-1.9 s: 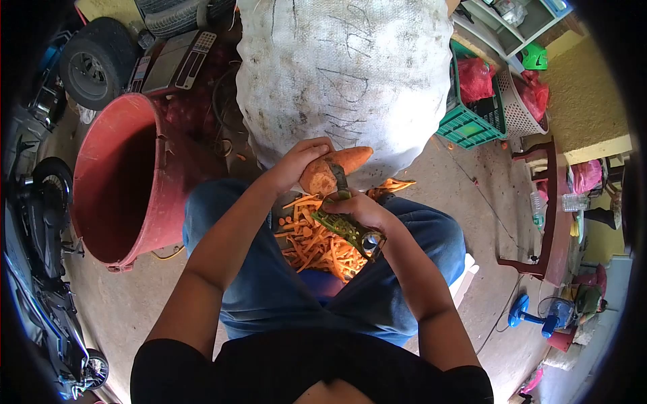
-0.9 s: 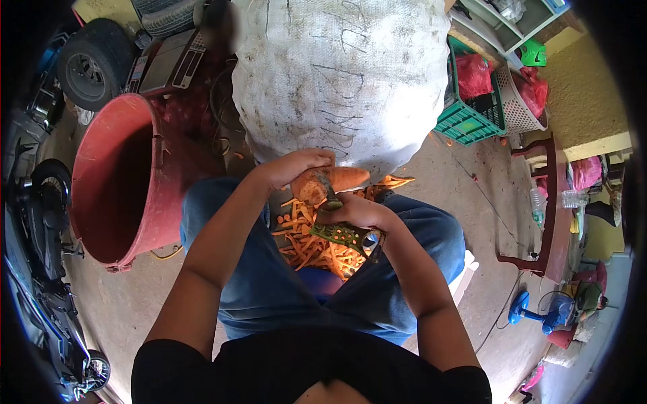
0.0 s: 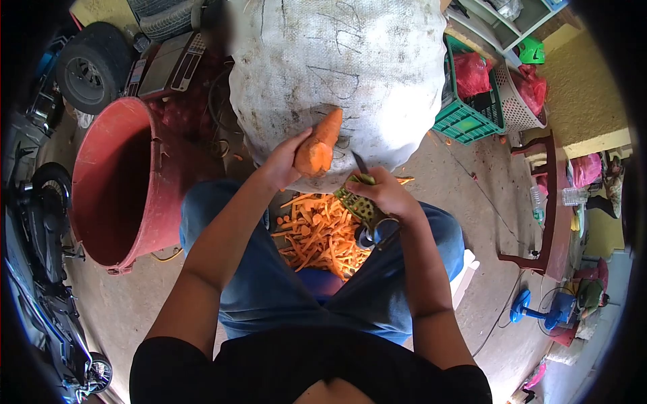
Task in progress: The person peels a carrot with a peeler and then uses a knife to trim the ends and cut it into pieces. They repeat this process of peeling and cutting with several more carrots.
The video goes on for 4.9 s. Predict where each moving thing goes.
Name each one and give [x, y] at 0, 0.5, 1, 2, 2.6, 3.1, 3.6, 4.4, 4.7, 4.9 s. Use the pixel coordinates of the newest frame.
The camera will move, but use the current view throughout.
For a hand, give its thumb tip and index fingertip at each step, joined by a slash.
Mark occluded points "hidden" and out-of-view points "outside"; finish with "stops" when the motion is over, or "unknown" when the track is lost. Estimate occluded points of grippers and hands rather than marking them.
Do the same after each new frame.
small green-handled knife: [362, 169] [333, 182] [332, 180] [332, 167] [336, 169] [340, 166] [339, 169] [336, 174] stops
green peeler with grater holes: [363, 209] [353, 210] [351, 205] [344, 199] [340, 203] [343, 201] [342, 203] [335, 208] [332, 204] [328, 203]
left hand: [305, 128]/[326, 135] [309, 130]/[334, 138] [306, 130]/[330, 135] [289, 141]/[306, 135] [297, 138]/[317, 142] [294, 139]/[315, 141] [294, 138]/[312, 140] [305, 128]/[326, 136] [306, 125]/[326, 132] [304, 123]/[324, 130]
right hand: [349, 185]/[353, 189] [347, 189]/[352, 179] [345, 184]/[353, 175] [345, 172]/[355, 171] [339, 176]/[346, 171] [340, 172]/[350, 168] [340, 177]/[348, 171] [334, 182]/[344, 180] stops

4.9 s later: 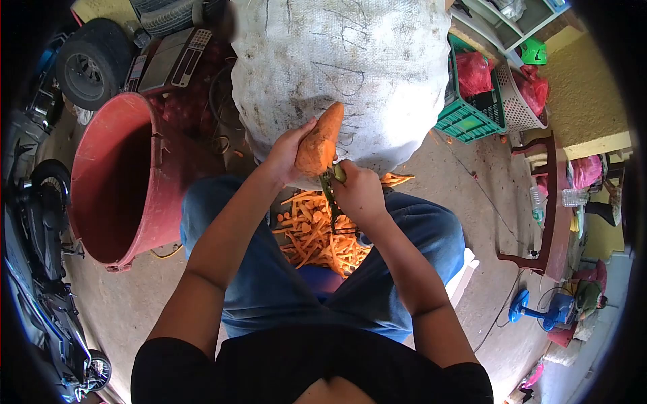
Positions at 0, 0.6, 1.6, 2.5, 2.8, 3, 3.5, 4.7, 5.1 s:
large orange carrot: [319, 141] [307, 136] [326, 163] [326, 163] [332, 162] [331, 164] [331, 165] [329, 157] [329, 155]
small green-handled knife: [337, 171] [350, 171] [334, 172] stops
green peeler with grater holes: [332, 200] [344, 197] [344, 217] [335, 216] [337, 216] [336, 216] [335, 217] [339, 217] [339, 213]
left hand: [307, 120]/[328, 127] [295, 111]/[322, 119] [326, 136]/[333, 156] [330, 138]/[333, 158] [332, 137]/[338, 153] [335, 141]/[337, 157] [336, 138]/[337, 162] [328, 134]/[343, 148] [325, 131]/[343, 144]
right hand: [334, 179]/[344, 176] [344, 178]/[351, 179] [326, 193]/[322, 191] [320, 195]/[320, 189] [322, 189]/[319, 187] [320, 190]/[318, 187] [318, 196]/[316, 183] [319, 194]/[315, 183] [323, 188]/[321, 180]

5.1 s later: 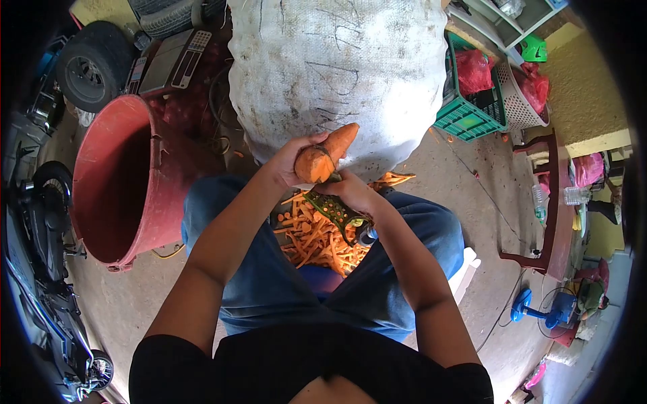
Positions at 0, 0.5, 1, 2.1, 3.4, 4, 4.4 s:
large orange carrot: [325, 155] [324, 161] [323, 154] [337, 149] [311, 137] [308, 124] [315, 133]
small green-handled knife: [334, 172] [331, 179] [332, 173] [343, 172] [376, 139] [374, 135] [365, 139]
green peeler with grater holes: [336, 212] [333, 213] [335, 209] [347, 210] [364, 182] [361, 179] [349, 175]
left hand: [320, 131]/[340, 143] [327, 139]/[337, 152] [320, 130]/[338, 141] [327, 160]/[335, 139] [314, 157]/[322, 128] [326, 151]/[312, 116] [327, 167]/[316, 127]
right hand: [319, 187]/[318, 179] [315, 194]/[314, 184] [317, 183]/[316, 176] [329, 182]/[323, 178] [358, 155]/[356, 162] [355, 150]/[350, 157] [353, 149]/[350, 145]

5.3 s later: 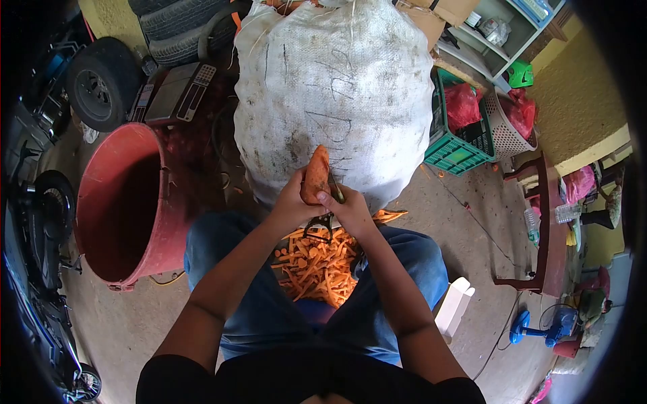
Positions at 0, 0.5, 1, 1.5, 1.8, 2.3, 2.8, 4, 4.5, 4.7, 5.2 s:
large orange carrot: [316, 176] [312, 174] [308, 178] [309, 176] [308, 176] [336, 194] [309, 183] [319, 192] [320, 192] [320, 196] [309, 189]
small green-handled knife: [335, 188] [339, 190] [329, 186] [328, 185] [327, 184] [347, 164] [353, 188] [335, 218] [332, 211] [329, 212] [340, 207]
green peeler with grater holes: [320, 224] [325, 221] [323, 219] [319, 220] [316, 220] [327, 215] [337, 210] [349, 236] [350, 241] [349, 243] [346, 236]
left hand: [329, 209]/[315, 168] [327, 205]/[314, 166] [301, 166]/[312, 167] [302, 164]/[315, 167] [301, 164]/[314, 168] [329, 187]/[334, 184] [293, 168]/[317, 169] [308, 171]/[334, 177] [304, 174]/[324, 173] [309, 173]/[327, 176] [299, 169]/[316, 173]
right hand: [320, 194]/[324, 192] [325, 188]/[325, 186] [317, 198]/[331, 180] [319, 191]/[327, 184] [318, 190]/[323, 183] [338, 177]/[327, 180] [345, 190]/[350, 191] [343, 224]/[349, 217] [341, 216]/[350, 210] [338, 217]/[347, 211] [343, 215]/[351, 216]

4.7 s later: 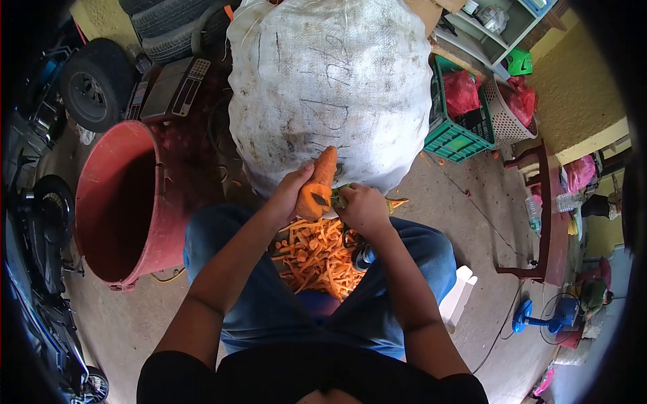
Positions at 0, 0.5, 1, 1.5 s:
green peeler with grater holes: [349, 232] [346, 225] [334, 232] [337, 232]
right hand: [337, 206]/[346, 200] [342, 204]/[350, 205] [326, 212]/[332, 212] [325, 206]/[335, 202]

